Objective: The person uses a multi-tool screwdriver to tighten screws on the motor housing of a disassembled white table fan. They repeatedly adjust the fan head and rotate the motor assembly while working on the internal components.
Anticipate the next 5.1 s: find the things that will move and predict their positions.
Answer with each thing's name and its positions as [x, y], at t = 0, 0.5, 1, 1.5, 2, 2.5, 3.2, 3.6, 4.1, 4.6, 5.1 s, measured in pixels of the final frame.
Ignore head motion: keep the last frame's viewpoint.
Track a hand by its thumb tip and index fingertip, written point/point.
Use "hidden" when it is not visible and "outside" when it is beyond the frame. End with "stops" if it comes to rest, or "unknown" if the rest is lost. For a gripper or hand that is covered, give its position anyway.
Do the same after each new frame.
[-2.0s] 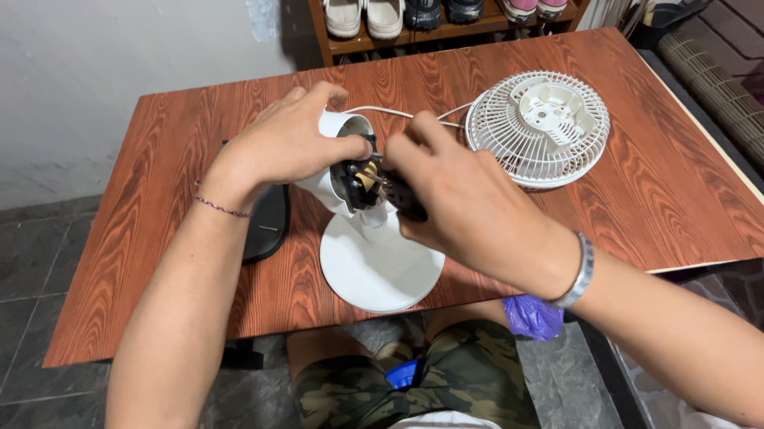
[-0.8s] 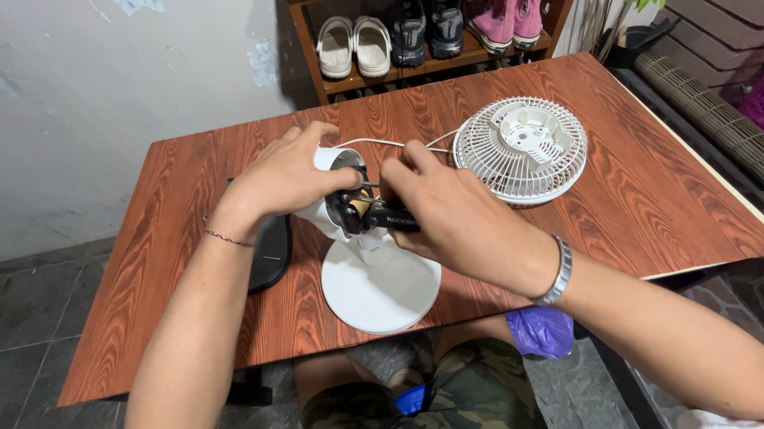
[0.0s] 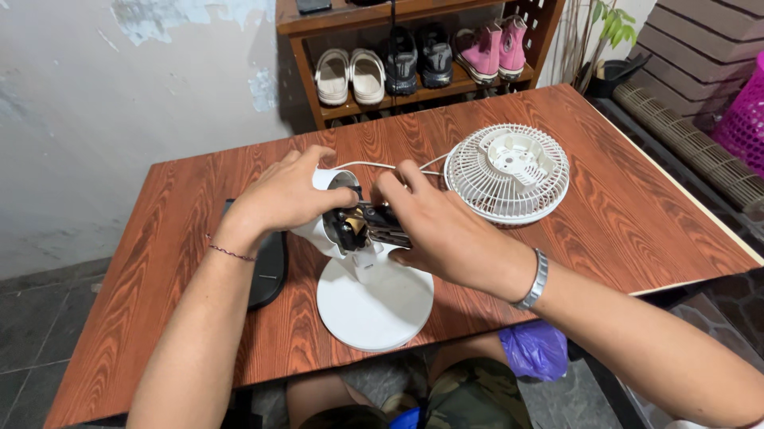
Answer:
black folding multi-tool: [387, 226] [387, 225] [377, 225] [371, 220] [385, 211] [385, 231] [396, 224] [397, 230] [402, 227] [402, 234] [387, 235]
right hand: [391, 259]/[382, 194] [386, 241]/[385, 197] [385, 243]/[387, 190] [390, 237]/[381, 212] [372, 224]/[384, 207] [397, 262]/[383, 209] [382, 240]/[406, 219] [385, 209]/[389, 240] [399, 196]/[381, 226] [409, 199]/[382, 222] [404, 251]/[383, 213]

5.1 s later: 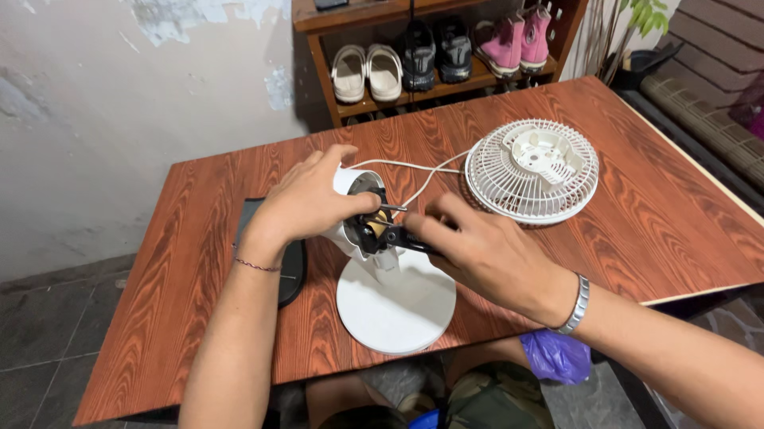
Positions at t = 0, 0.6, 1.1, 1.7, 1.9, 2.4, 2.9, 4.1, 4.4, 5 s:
white table fan body with exposed motor: [370, 248] [370, 249] [372, 249] [374, 237] [375, 231] [375, 224] [372, 235] [390, 241] [385, 237] [363, 236]
black folding multi-tool: [412, 241] [411, 227] [431, 242] [494, 243] [493, 251] [490, 266] [497, 264] [512, 265] [487, 249] [417, 238]
left hand: [373, 206]/[347, 149] [375, 205]/[348, 149] [379, 207]/[347, 146] [350, 224]/[312, 172] [359, 223]/[315, 175] [349, 211]/[331, 170] [378, 248]/[320, 207] [396, 273]/[374, 244] [351, 256]/[325, 225] [357, 202]/[343, 156]
right hand: [429, 257]/[409, 217] [430, 253]/[421, 212] [431, 261]/[440, 231] [509, 230]/[502, 228] [507, 240]/[502, 237] [494, 260]/[496, 251] [512, 258]/[502, 249] [500, 275]/[508, 248] [470, 258]/[484, 220] [418, 249]/[412, 211]

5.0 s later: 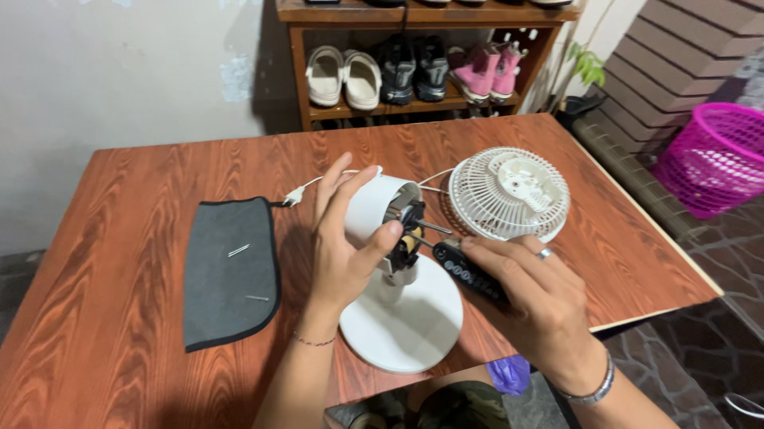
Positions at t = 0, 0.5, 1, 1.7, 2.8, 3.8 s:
white table fan body with exposed motor: [392, 265] [398, 263] [397, 264] [402, 264] [409, 268] [411, 269]
black folding multi-tool: [469, 273] [461, 276] [462, 273] [460, 278] [452, 265] [465, 248]
right hand: [464, 284]/[470, 244] [462, 288]/[460, 251] [457, 289]/[458, 248] [461, 285]/[459, 253] [478, 288]/[460, 248] [451, 267]/[466, 247]

